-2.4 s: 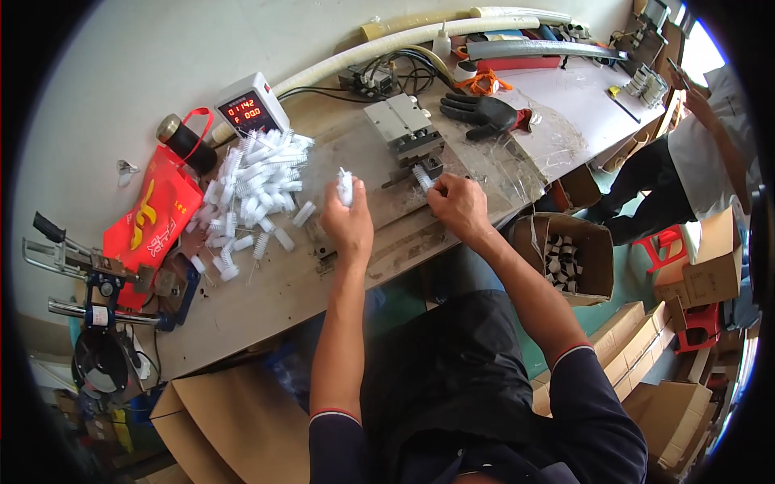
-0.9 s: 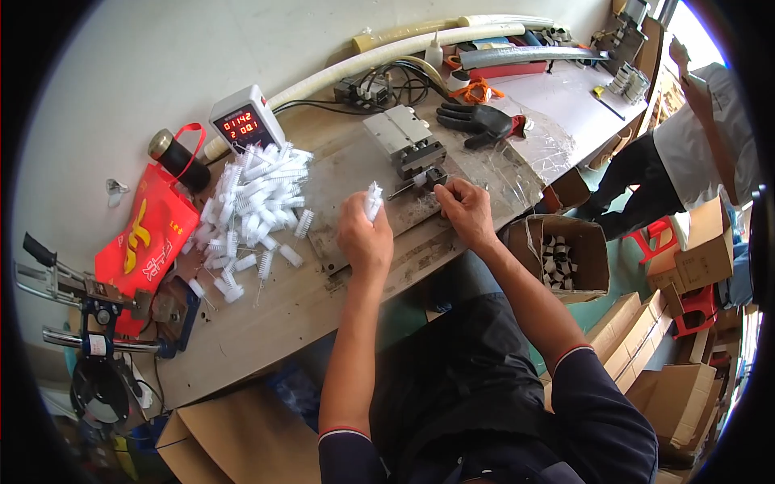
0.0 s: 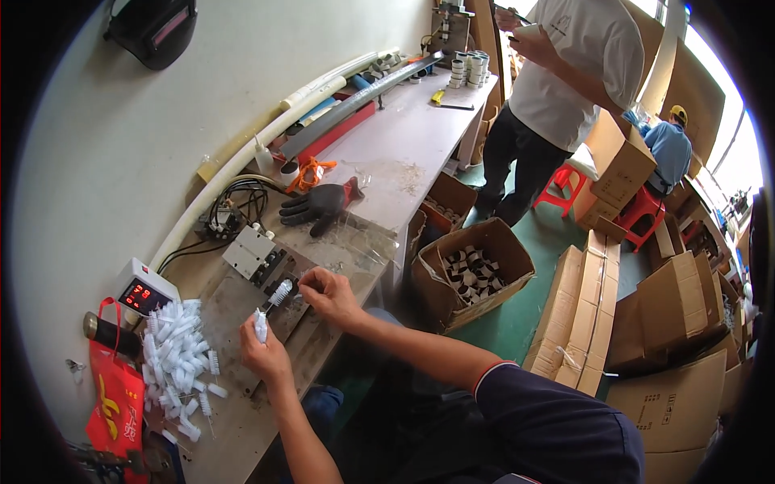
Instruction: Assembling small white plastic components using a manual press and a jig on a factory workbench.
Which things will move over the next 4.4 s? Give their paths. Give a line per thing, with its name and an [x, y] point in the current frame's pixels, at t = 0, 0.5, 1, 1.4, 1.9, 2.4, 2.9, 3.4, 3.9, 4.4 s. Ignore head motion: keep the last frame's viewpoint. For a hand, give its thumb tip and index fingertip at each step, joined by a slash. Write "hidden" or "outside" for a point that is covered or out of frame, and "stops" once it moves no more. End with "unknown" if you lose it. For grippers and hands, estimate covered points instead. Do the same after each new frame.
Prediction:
bunch of small white brushes: [260, 325] [264, 332] [275, 323] [278, 322] [307, 310] [216, 371] [203, 363] [267, 332] [263, 334] [245, 338]
small white wire-stem brush: [281, 292] [282, 307] [291, 296] [292, 299] [307, 303] hidden hidden hidden hidden hidden
small white wire-stem brush: [213, 362] [213, 362] [213, 362] [213, 362] [213, 362] [231, 345] [251, 328] [273, 309] [295, 296] [293, 304]
left hand: [263, 320]/[254, 317] [265, 328]/[259, 320] [273, 327]/[267, 316] [275, 327]/[270, 315] [296, 320]/[289, 305] [217, 379]/[209, 372] [210, 353]/[204, 352] [282, 326]/[279, 327] [274, 325]/[271, 327] [248, 329]/[243, 332]
right hand: [300, 290]/[301, 285] [290, 302]/[287, 296] [304, 290]/[297, 283] [303, 287]/[300, 289] [300, 289]/[301, 294] [298, 294]/[300, 299] [296, 299]/[300, 302] [290, 317]/[290, 318] [309, 302]/[312, 305] [313, 307]/[319, 304]

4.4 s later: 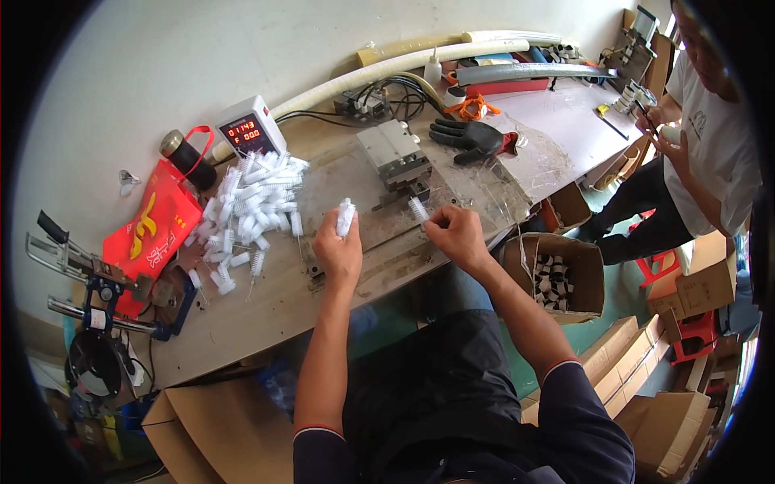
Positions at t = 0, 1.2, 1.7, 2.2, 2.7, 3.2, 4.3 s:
bunch of small white brushes: [345, 218] [354, 217] [357, 218] [383, 206] [362, 221] [373, 225] [380, 223]
small white wire-stem brush: [419, 209] [406, 198] [404, 193] [404, 195] [396, 195] [414, 202] hidden
left hand: [354, 211]/[346, 212] [357, 214]/[349, 214] [360, 216]/[352, 214] [375, 213]/[373, 202] [371, 223]/[367, 220] [384, 227]/[383, 230] [391, 222]/[381, 219]
right hand: [430, 224]/[435, 225] [423, 208]/[429, 211] [420, 204]/[427, 208] [421, 200]/[425, 206] [426, 200]/[421, 192] [425, 198]/[416, 193] [415, 203]/[412, 207]

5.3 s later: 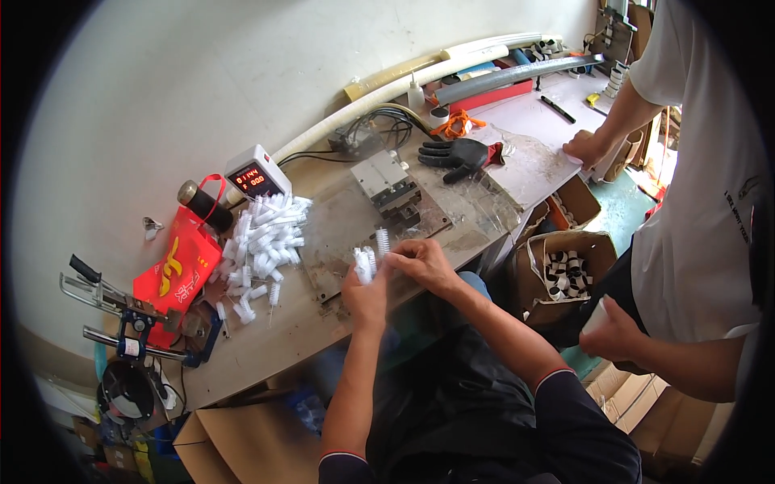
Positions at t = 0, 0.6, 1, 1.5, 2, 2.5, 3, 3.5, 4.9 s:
bunch of small white brushes: [364, 265] [365, 248] [360, 240] [339, 235] [350, 233] [353, 234] [388, 238] [380, 242] [361, 245]
small white wire-stem brush: [383, 242] [394, 247] [396, 249] [411, 227] [411, 221] [411, 223] [403, 223] [391, 224] [378, 216]
left hand: [384, 264]/[377, 260] [385, 244]/[378, 243] [387, 238]/[382, 236] [349, 229]/[344, 227] [355, 228]/[350, 227] [355, 230]/[350, 234] [380, 245]/[377, 230] [369, 246]/[369, 235] [357, 245]/[354, 232]
right hand: [390, 259]/[391, 259] [403, 257]/[408, 261] [411, 259]/[413, 262] [422, 238]/[425, 238] [420, 233]/[426, 234] [418, 233]/[425, 234] [413, 228]/[421, 231] stops

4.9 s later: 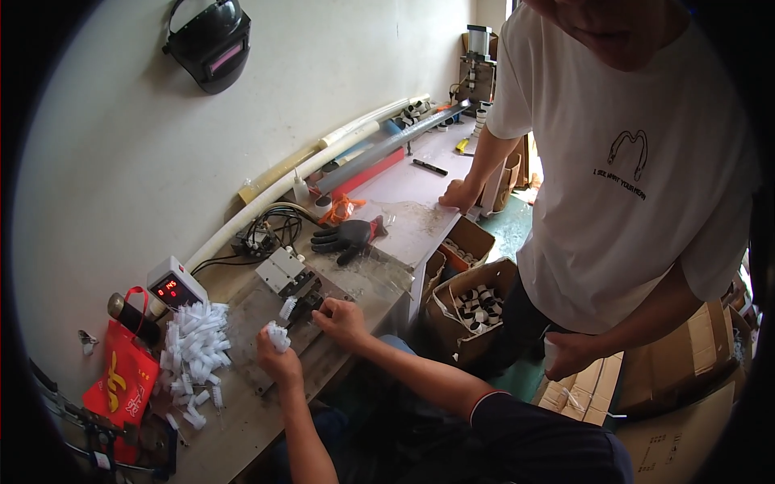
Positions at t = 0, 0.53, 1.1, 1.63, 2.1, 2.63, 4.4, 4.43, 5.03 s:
bunch of small white brushes: [279, 336] [275, 337] [289, 337] [294, 337] [294, 335] [282, 334] [234, 389] [228, 395] [229, 410]
left hand: [275, 337]/[270, 326] [275, 338]/[267, 327] [285, 335]/[281, 324] [293, 333]/[286, 321] [293, 336]/[289, 322] [289, 327]/[293, 323] [236, 386]/[227, 383] [231, 391]/[222, 389] [230, 420]/[218, 411]
right hand: [315, 314]/[324, 315] [342, 278]/[347, 266] [329, 287]/[330, 282] [310, 308]/[304, 299] [312, 298]/[303, 287] [307, 301]/[302, 298] [336, 308]/[347, 311] [336, 308]/[347, 311] [336, 313]/[339, 301]

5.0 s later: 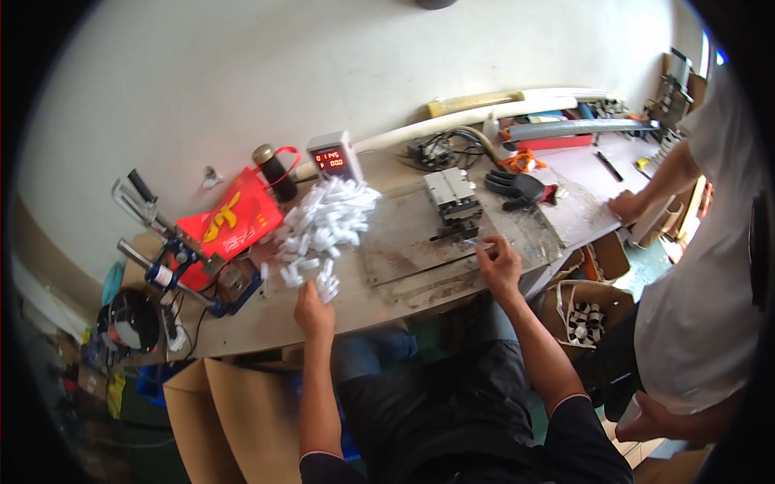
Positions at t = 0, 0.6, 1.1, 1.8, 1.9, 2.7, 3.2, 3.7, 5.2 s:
bunch of small white brushes: [327, 286] [430, 235] [425, 235] [427, 265] [418, 261] [412, 257] [414, 247] [409, 234] [427, 242]
small white wire-stem brush: [327, 267] [446, 211] [445, 212] [473, 240] [459, 253] [442, 270] [442, 262] [468, 243] [460, 229]
left hand: [322, 294]/[316, 282] [442, 234]/[403, 196] [442, 237]/[403, 200] [447, 266]/[439, 253] [435, 258]/[431, 250] [432, 262]/[430, 262] [429, 250]/[429, 249] [417, 234]/[414, 232] [424, 243]/[420, 234]
right hand: [480, 248]/[488, 239] [504, 225]/[532, 180] [500, 224]/[508, 195] [470, 256]/[468, 262] [462, 267]/[461, 273] [453, 282]/[455, 281] [457, 276]/[456, 274] [474, 257]/[477, 259] [471, 237]/[477, 244]

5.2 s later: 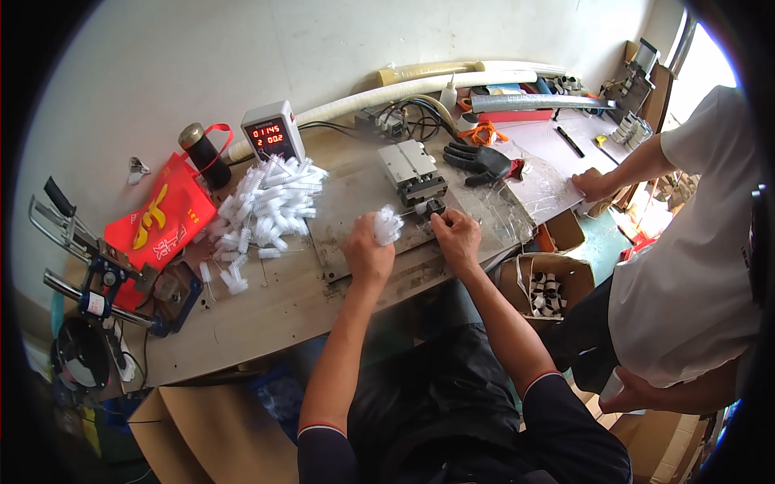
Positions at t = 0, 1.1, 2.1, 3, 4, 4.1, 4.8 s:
bunch of small white brushes: [386, 225] [377, 238] [296, 258] [300, 242] [337, 221] [340, 221] [346, 221]
small white wire-stem brush: [269, 253] [269, 253] hidden [322, 228] [426, 216] stops
left hand: [383, 227]/[378, 217] [385, 241]/[386, 238] [282, 264]/[282, 245] [320, 231]/[314, 227] [346, 214]/[343, 209] [348, 214]/[345, 210] [353, 218]/[346, 213]
right hand: [433, 216]/[439, 223] [431, 219]/[424, 207] [417, 230]/[416, 229] [402, 235]/[401, 238] [434, 229]/[437, 233] [434, 226]/[437, 231] [434, 222]/[436, 226]

